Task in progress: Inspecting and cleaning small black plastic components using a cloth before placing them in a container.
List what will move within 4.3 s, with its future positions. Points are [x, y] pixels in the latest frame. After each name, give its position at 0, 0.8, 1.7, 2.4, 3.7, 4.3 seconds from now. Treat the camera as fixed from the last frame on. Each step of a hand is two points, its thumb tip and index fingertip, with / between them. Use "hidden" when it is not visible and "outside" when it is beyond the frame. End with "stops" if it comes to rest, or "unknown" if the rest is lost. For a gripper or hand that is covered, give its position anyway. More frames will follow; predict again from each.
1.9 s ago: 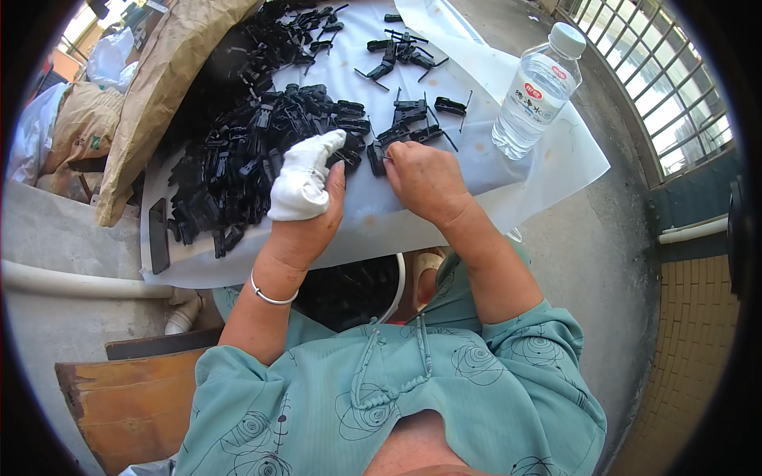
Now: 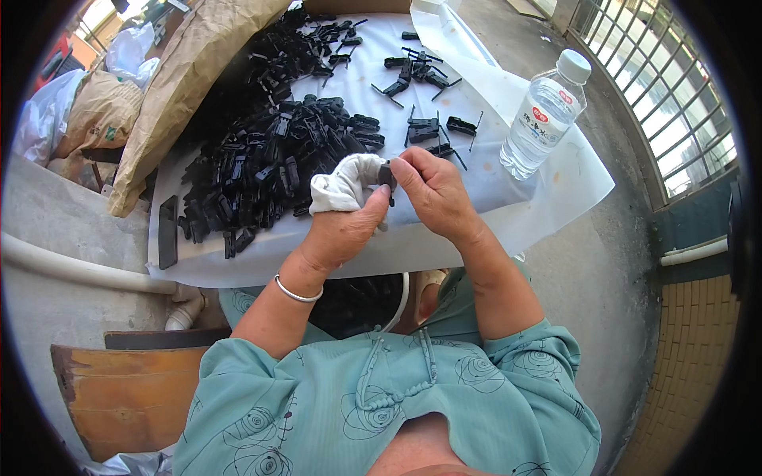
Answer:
black plastic clip: [387, 177] [356, 165] [375, 182] hidden hidden hidden
black plastic clip: [439, 150] [439, 150] [439, 150] [430, 155] [389, 173] [386, 170]
black plastic clip: [421, 134] [421, 134] [421, 134] [421, 134] [316, 188] hidden
left hand: [389, 191]/[388, 171] [362, 175]/[358, 147] [380, 197]/[392, 173] [342, 148]/[331, 101] [371, 167]/[388, 164] [386, 186]/[388, 165]
right hand: [391, 167]/[401, 177] [385, 199]/[385, 189] [381, 177]/[392, 182] [419, 164]/[423, 157] [394, 165]/[389, 150] [390, 164]/[398, 175]

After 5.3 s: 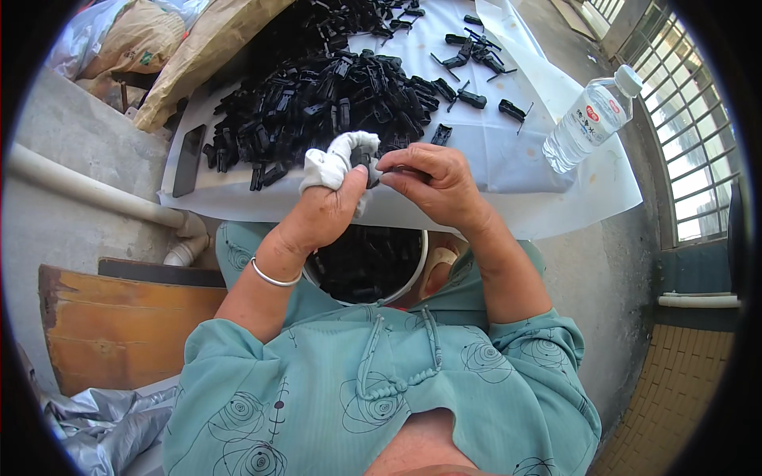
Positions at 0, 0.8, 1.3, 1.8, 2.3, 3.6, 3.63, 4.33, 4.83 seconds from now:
black plastic clip: [362, 163] [385, 151] hidden hidden hidden hidden hidden hidden hidden
black plastic clip: hidden hidden hidden hidden [397, 156] [408, 202] [409, 202] [405, 155] [410, 159]
left hand: [365, 164]/[375, 137] [383, 166]/[396, 146] [315, 228]/[326, 213] [299, 248]/[303, 238] [370, 156]/[368, 137] [410, 196]/[422, 190] [408, 194]/[420, 189] [410, 165]/[411, 139] [417, 162]/[415, 136]
right hand: [385, 179]/[386, 158] [387, 155]/[394, 172] [445, 126]/[437, 148] [395, 172]/[404, 180] [403, 174]/[409, 141] [409, 204]/[413, 186] [408, 204]/[412, 186] [422, 156]/[429, 174] [418, 151]/[415, 169]

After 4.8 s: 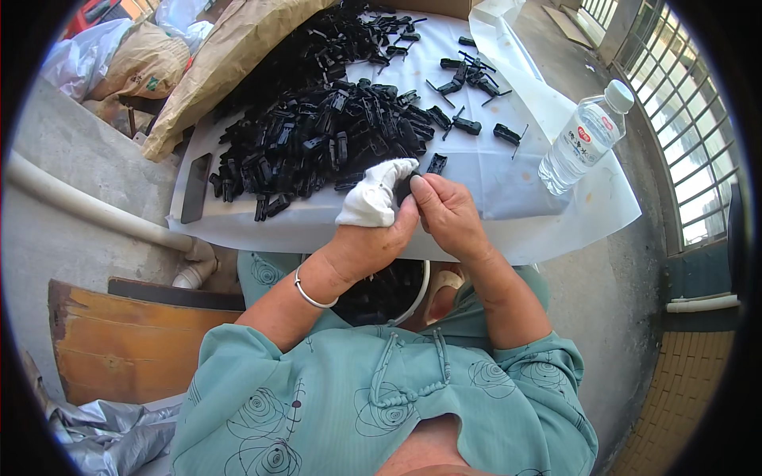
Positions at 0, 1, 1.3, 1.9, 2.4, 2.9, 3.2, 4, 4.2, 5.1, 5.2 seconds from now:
black plastic clip: [405, 189] [403, 184] [398, 172] hidden hidden hidden hidden hidden hidden hidden hidden
black plastic clip: [467, 125] [467, 125] [467, 125] [459, 126] [450, 149] [450, 144] [447, 153] [432, 147] [428, 143] hidden hidden
black plastic clip: [507, 134] [507, 134] [507, 134] [507, 134] [507, 134] [507, 134] [507, 134] [507, 134] [507, 134] [469, 142] [442, 154]
left hand: [411, 193]/[408, 167] [406, 194]/[416, 175] [402, 185]/[413, 163] [420, 97]/[429, 88] [449, 144]/[454, 141] [449, 159]/[449, 141] [448, 162]/[452, 141] [434, 159]/[445, 143] [431, 153]/[441, 141] [431, 158]/[436, 130] [437, 160]/[444, 130]
right hand: [412, 181]/[410, 198] [412, 187]/[418, 199] [405, 175]/[407, 193] [463, 136]/[473, 124] [454, 164]/[454, 137] [459, 145]/[462, 163] [450, 148]/[448, 167] [437, 162]/[442, 169] [444, 155]/[445, 167] [470, 152]/[479, 145] [450, 163]/[449, 155]

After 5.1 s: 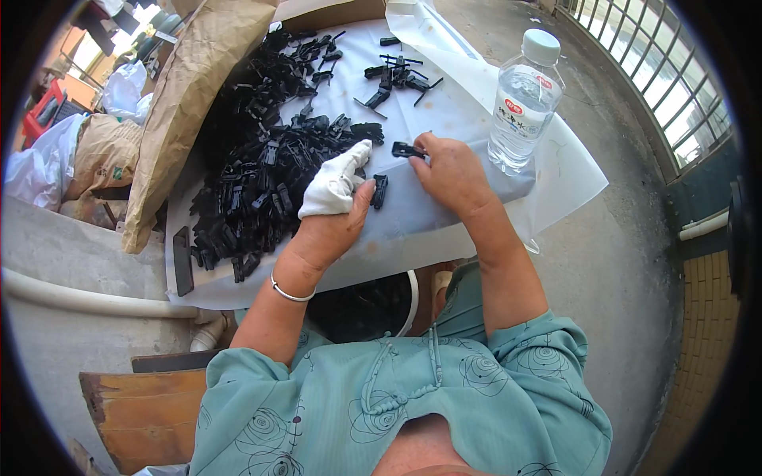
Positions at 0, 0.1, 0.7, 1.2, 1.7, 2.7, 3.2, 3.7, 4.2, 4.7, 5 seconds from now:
black plastic clip: [407, 150] [378, 175] [365, 173] [339, 160] [371, 179] [328, 165] [352, 180] [348, 181] [354, 175] hidden hidden
left hand: [370, 182]/[367, 153] [374, 184]/[372, 151] [364, 170]/[349, 163] [359, 167]/[347, 154] [373, 192]/[378, 170] [335, 171]/[337, 144] [356, 193]/[370, 170] [357, 193]/[366, 168] [362, 189]/[367, 170] [354, 69]/[354, 55] [386, 46]/[381, 37]
right hand: [414, 158]/[422, 148] [390, 181]/[390, 171] [363, 215]/[362, 203] [365, 212]/[364, 202] [372, 172]/[384, 172] [369, 189]/[369, 185] [362, 185]/[372, 190] [364, 187]/[371, 196] [360, 180]/[367, 195] [373, 181]/[387, 189] [367, 200]/[381, 204]

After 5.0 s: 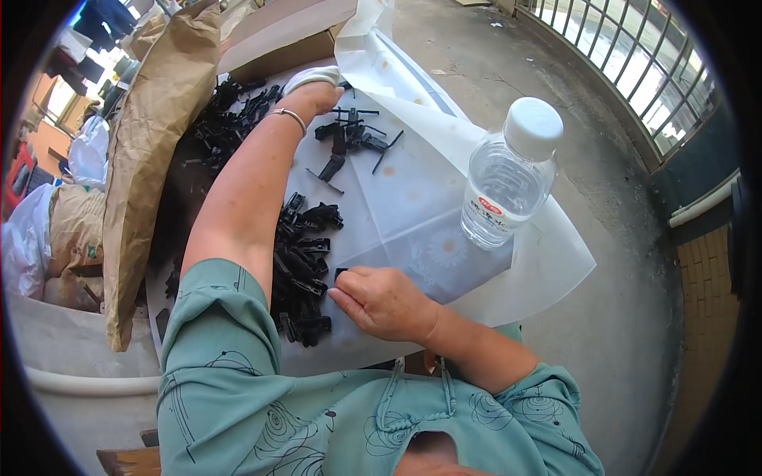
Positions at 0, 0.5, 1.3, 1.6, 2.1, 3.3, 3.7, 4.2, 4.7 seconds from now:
bunch of black plastic clips: [349, 138] [375, 190] [361, 226] [361, 226] [360, 209] [345, 246] stops
black plastic clip: hidden hidden hidden hidden hidden [346, 269] [311, 266] [326, 276] [327, 277]
small metal blade: hidden hidden [350, 260] [391, 231] hidden hidden [358, 281] [356, 274] hidden
left hand: [342, 90]/[336, 78] [361, 170]/[367, 164] [338, 261]/[337, 239] [310, 262]/[309, 244] [374, 242]/[376, 233] [352, 277]/[349, 250] [314, 275]/[313, 246] [335, 286]/[342, 263] [331, 290]/[339, 267]
right hand: [336, 292]/[351, 293] [343, 280]/[359, 282] [352, 269]/[353, 258] [387, 233]/[390, 226] [387, 237]/[390, 234] [351, 266]/[361, 281] [355, 287]/[355, 276] [348, 284]/[358, 287] [337, 276]/[347, 285]

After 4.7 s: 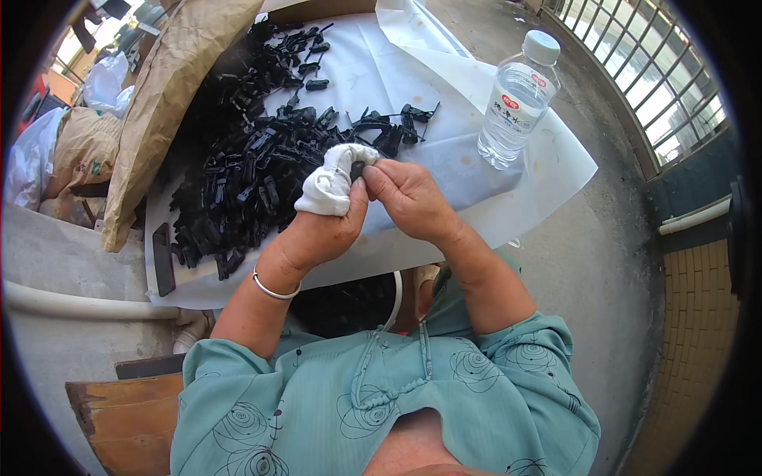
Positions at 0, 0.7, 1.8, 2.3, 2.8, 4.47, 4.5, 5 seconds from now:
black plastic clip: hidden [359, 147] [351, 166] [366, 177] [359, 170] hidden hidden hidden
black plastic clip: hidden hidden hidden hidden hidden [362, 169] [365, 170] [339, 154]
left hand: [359, 184]/[370, 164] [352, 156]/[358, 148] [367, 174]/[359, 154] [372, 188]/[382, 167] [363, 182]/[368, 160] [369, 178]/[368, 156] [371, 178]/[369, 156] [344, 162]/[348, 142]
right hand: [368, 170]/[372, 185] [388, 175]/[388, 173] [377, 175]/[377, 182] [377, 175]/[380, 179] [366, 176]/[373, 188] [372, 164]/[376, 182] [373, 164]/[378, 183] [380, 184]/[378, 174]

